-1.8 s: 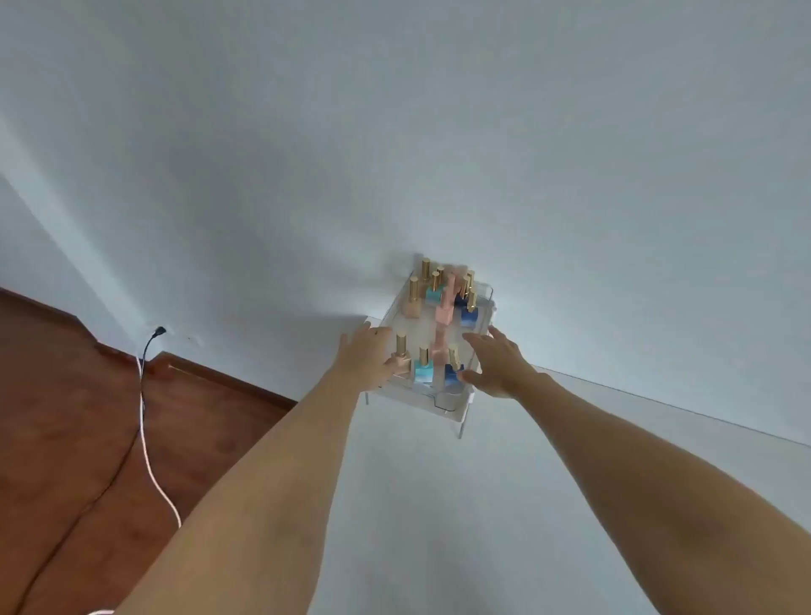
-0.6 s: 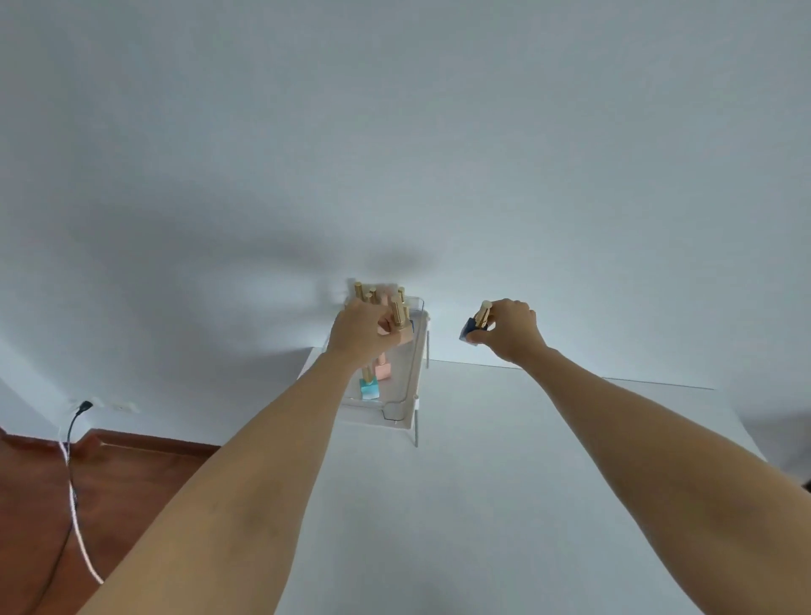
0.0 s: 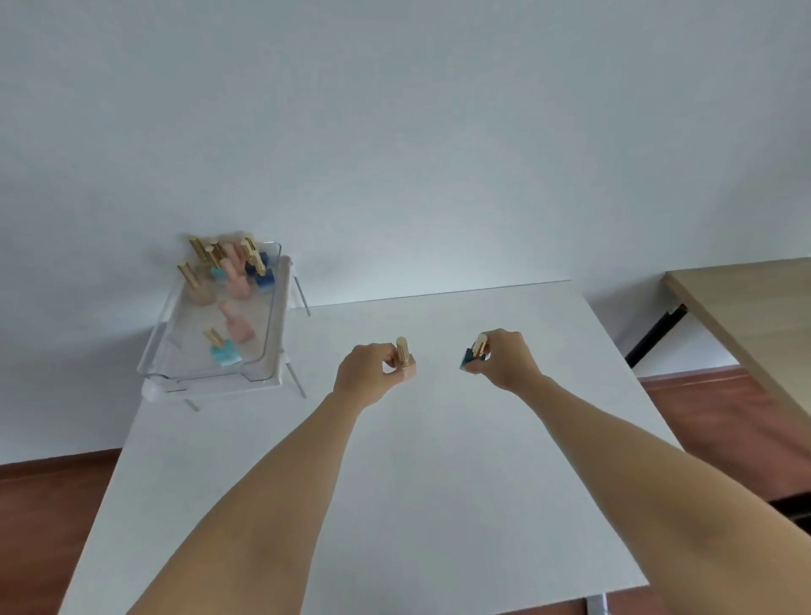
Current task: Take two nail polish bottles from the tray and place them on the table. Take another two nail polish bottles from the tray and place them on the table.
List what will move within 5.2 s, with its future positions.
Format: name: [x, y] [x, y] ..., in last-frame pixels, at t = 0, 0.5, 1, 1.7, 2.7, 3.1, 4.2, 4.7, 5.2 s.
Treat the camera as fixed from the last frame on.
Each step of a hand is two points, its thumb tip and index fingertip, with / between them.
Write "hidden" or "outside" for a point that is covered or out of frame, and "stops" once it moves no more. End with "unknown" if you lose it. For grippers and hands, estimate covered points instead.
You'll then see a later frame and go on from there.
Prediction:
beige nail polish bottle with gold cap: [404, 359] [410, 426] stops
dark blue nail polish bottle with gold cap: [474, 354] [475, 422] [473, 433] stops
turquoise nail polish bottle with gold cap: [223, 350] [223, 350] [223, 350] [223, 350] [223, 337] [355, 411] [406, 484] stops
pink nail polish bottle with pink cap: [237, 325] [237, 325] [237, 325] [237, 325] [264, 296] [424, 380] [471, 479] stops
left hand: [414, 368]/[402, 369] [412, 433]/[406, 432] [394, 438]/[393, 410] [216, 357]/[199, 334] [236, 340]/[224, 333] [365, 422]/[356, 417] [406, 488]/[409, 475] [374, 450]/[368, 423] [412, 446]/[404, 435]
right hand: [472, 370]/[484, 367] [475, 434]/[473, 434] [453, 422]/[471, 401] [268, 317]/[274, 294] [262, 302]/[269, 307] [418, 389]/[433, 395] [471, 485]/[466, 482] [476, 440]/[457, 419] [411, 427]/[401, 406]

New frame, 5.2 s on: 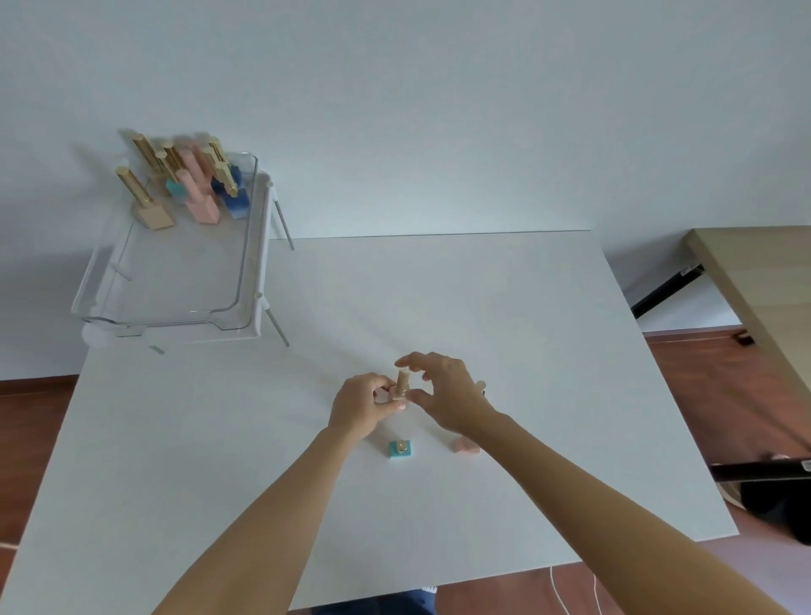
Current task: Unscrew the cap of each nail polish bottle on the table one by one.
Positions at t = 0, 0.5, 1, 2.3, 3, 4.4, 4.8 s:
beige nail polish bottle with gold cap: [399, 387] [396, 362] [387, 360] [416, 376] [515, 358] hidden [509, 367]
dark blue nail polish bottle with gold cap: [482, 388] [482, 388] [482, 388] [482, 388] [482, 388] [445, 368] [455, 338]
left hand: [406, 405]/[397, 392] [399, 379]/[397, 367] [394, 373]/[392, 363] [418, 386]/[414, 371] [461, 394]/[451, 354] [448, 378]/[436, 372] [458, 359]/[455, 340]
right hand: [409, 389]/[398, 365] [430, 355]/[425, 345] [420, 305]/[472, 365] [457, 361]/[453, 357] [538, 343]/[540, 343] [475, 348]/[463, 313] [510, 328]/[500, 327]

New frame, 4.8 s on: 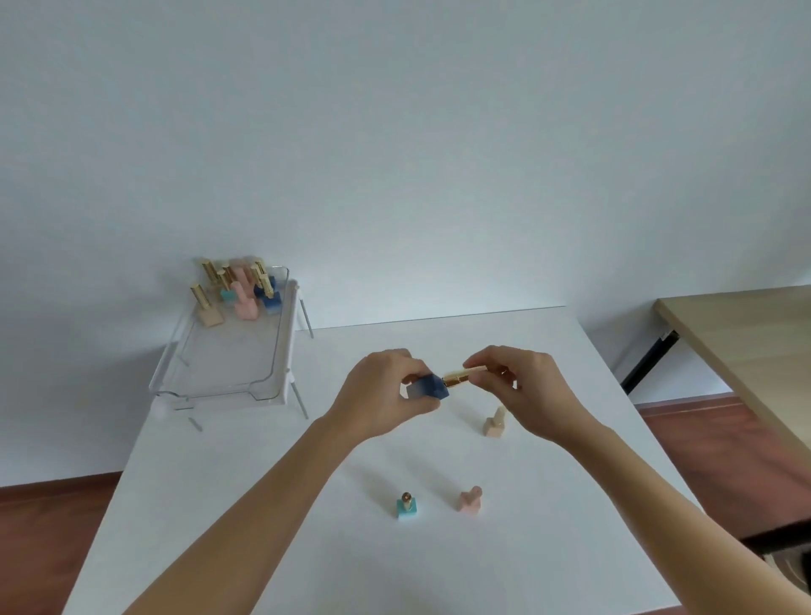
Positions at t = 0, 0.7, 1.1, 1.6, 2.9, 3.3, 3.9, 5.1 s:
dark blue nail polish bottle with gold cap: [436, 384] [484, 362] [479, 359] [474, 364] [465, 421] [463, 429] stops
turquoise nail polish bottle with gold cap: [407, 506] [407, 506] [407, 506] [407, 506] [407, 506] [405, 502] [404, 459] [467, 371]
left hand: [439, 400]/[436, 387] [495, 372]/[486, 364] [489, 368]/[479, 361] [486, 374]/[477, 366] [377, 464]/[404, 437] [412, 524]/[408, 499] [414, 472]/[401, 457] [478, 382]/[464, 364]
right hand: [474, 372]/[467, 373] [501, 318]/[536, 360] [505, 326]/[528, 360] [507, 339]/[512, 354] [482, 398]/[476, 398] [471, 413]/[472, 413] [432, 435]/[416, 411] [499, 349]/[493, 349]

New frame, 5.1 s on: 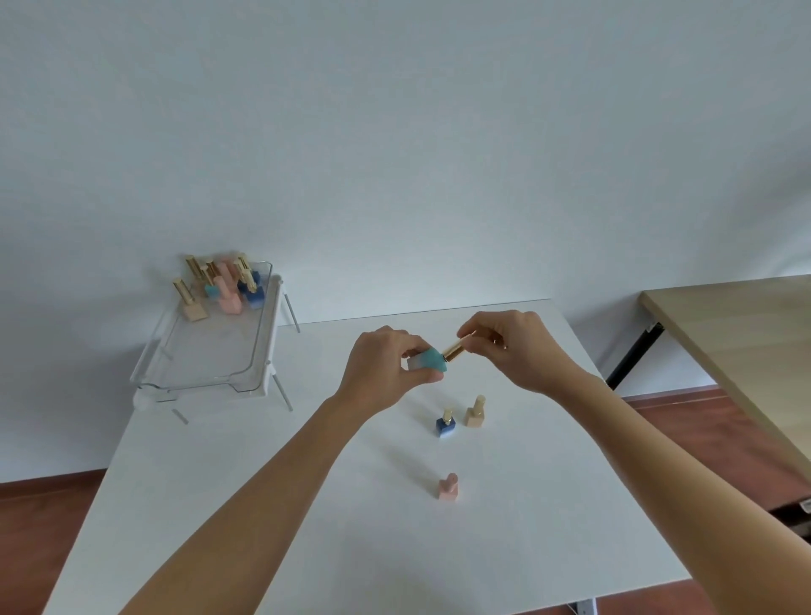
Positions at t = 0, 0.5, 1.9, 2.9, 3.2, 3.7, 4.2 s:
turquoise nail polish bottle with gold cap: [433, 359] [441, 354] [453, 347] [455, 355] [455, 360] [478, 423] [486, 449]
left hand: [445, 370]/[433, 353] [452, 365]/[440, 346] [465, 358]/[453, 342] [465, 367]/[454, 351] [466, 370]/[455, 354] [437, 469]/[435, 429] [455, 509]/[452, 493]
right hand: [465, 338]/[460, 338] [466, 323]/[482, 350] [464, 322]/[491, 344] [484, 351]/[479, 342] [482, 345]/[481, 351] [488, 410]/[490, 410] [497, 438]/[498, 439]

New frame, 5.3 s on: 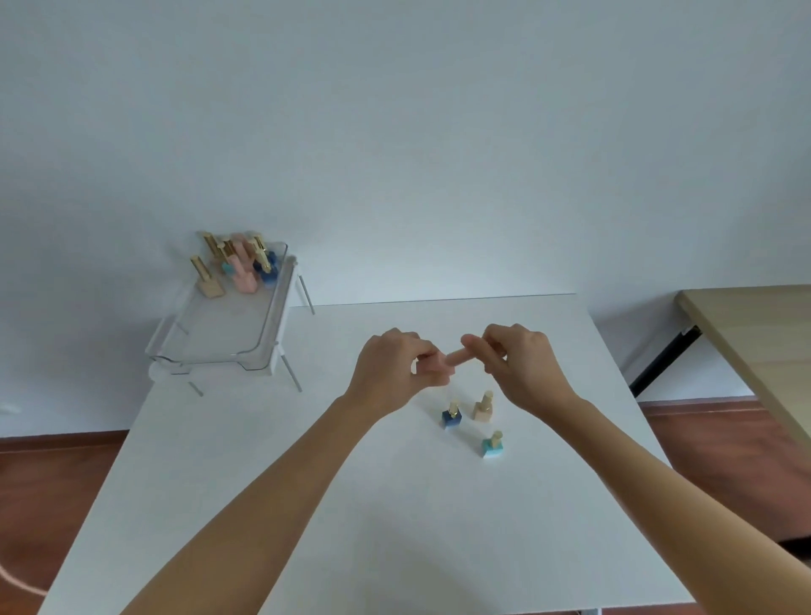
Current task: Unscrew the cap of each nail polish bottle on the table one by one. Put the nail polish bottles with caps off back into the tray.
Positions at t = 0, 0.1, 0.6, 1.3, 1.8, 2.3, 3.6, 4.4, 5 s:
dark blue nail polish bottle with gold cap: [451, 416] [451, 416] [451, 416] [451, 416] [451, 416] [451, 416] [448, 419] [253, 269] [256, 275]
pink nail polish bottle with pink cap: [440, 364] [441, 361] [450, 363] [458, 362] [457, 357] [455, 356] [350, 431] [219, 284] [233, 278]
left hand: [452, 376]/[442, 369] [453, 373]/[443, 367] [462, 374]/[452, 371] [469, 374]/[459, 367] [469, 370]/[456, 364] [466, 364]/[452, 357] [358, 433]/[350, 430] [222, 285]/[215, 284] [226, 278]/[229, 273]
right hand: [468, 336]/[488, 363] [464, 326]/[466, 363] [471, 335]/[482, 368] [479, 352]/[475, 337] [480, 343]/[476, 334] [483, 338]/[480, 343] [461, 413]/[458, 409] [260, 262]/[263, 256] [257, 266]/[262, 256]

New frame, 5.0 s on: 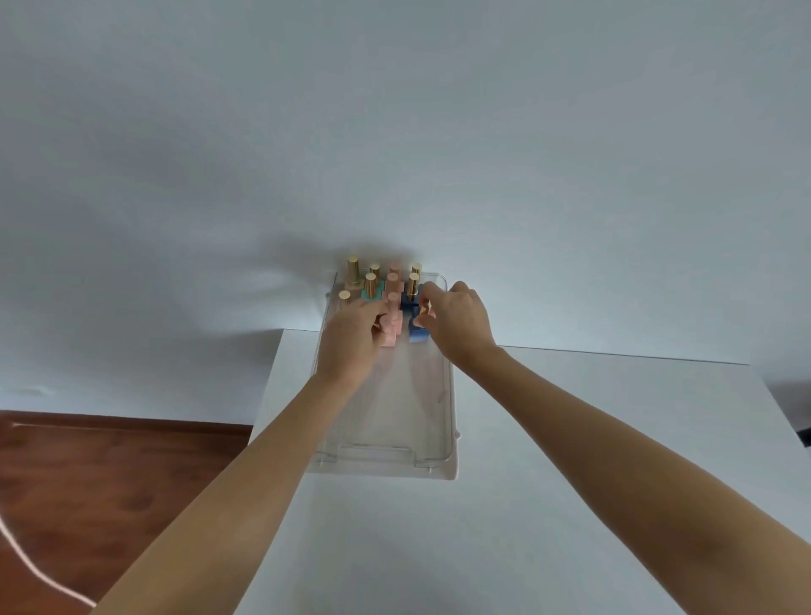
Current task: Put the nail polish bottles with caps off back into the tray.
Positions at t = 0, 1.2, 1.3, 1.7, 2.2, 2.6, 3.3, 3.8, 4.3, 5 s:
beige nail polish bottle with gold cap: [738, 557] [738, 557] [738, 557] [721, 546] [690, 502] [431, 402] [340, 339] [346, 323] [345, 309] hidden
turquoise nail polish bottle with gold cap: [706, 589] [706, 589] [706, 589] [705, 588] [716, 493] [516, 374] [375, 350] [367, 323] [367, 310] hidden
left hand: [383, 328]/[387, 321] [701, 528]/[713, 495] [724, 545]/[731, 512] [720, 546]/[712, 541] [670, 481]/[668, 479] [425, 387]/[420, 381] [341, 331]/[342, 318] [344, 306]/[344, 291] [341, 292]/[341, 270] [382, 326]/[388, 286]
right hand: [421, 314]/[426, 300] [794, 571]/[779, 558] [789, 603]/[772, 581] [732, 601]/[725, 588] [745, 498]/[750, 497] [538, 365]/[539, 356] [373, 343]/[372, 331] [371, 309]/[365, 306] [365, 283]/[370, 270] [421, 326]/[430, 321]

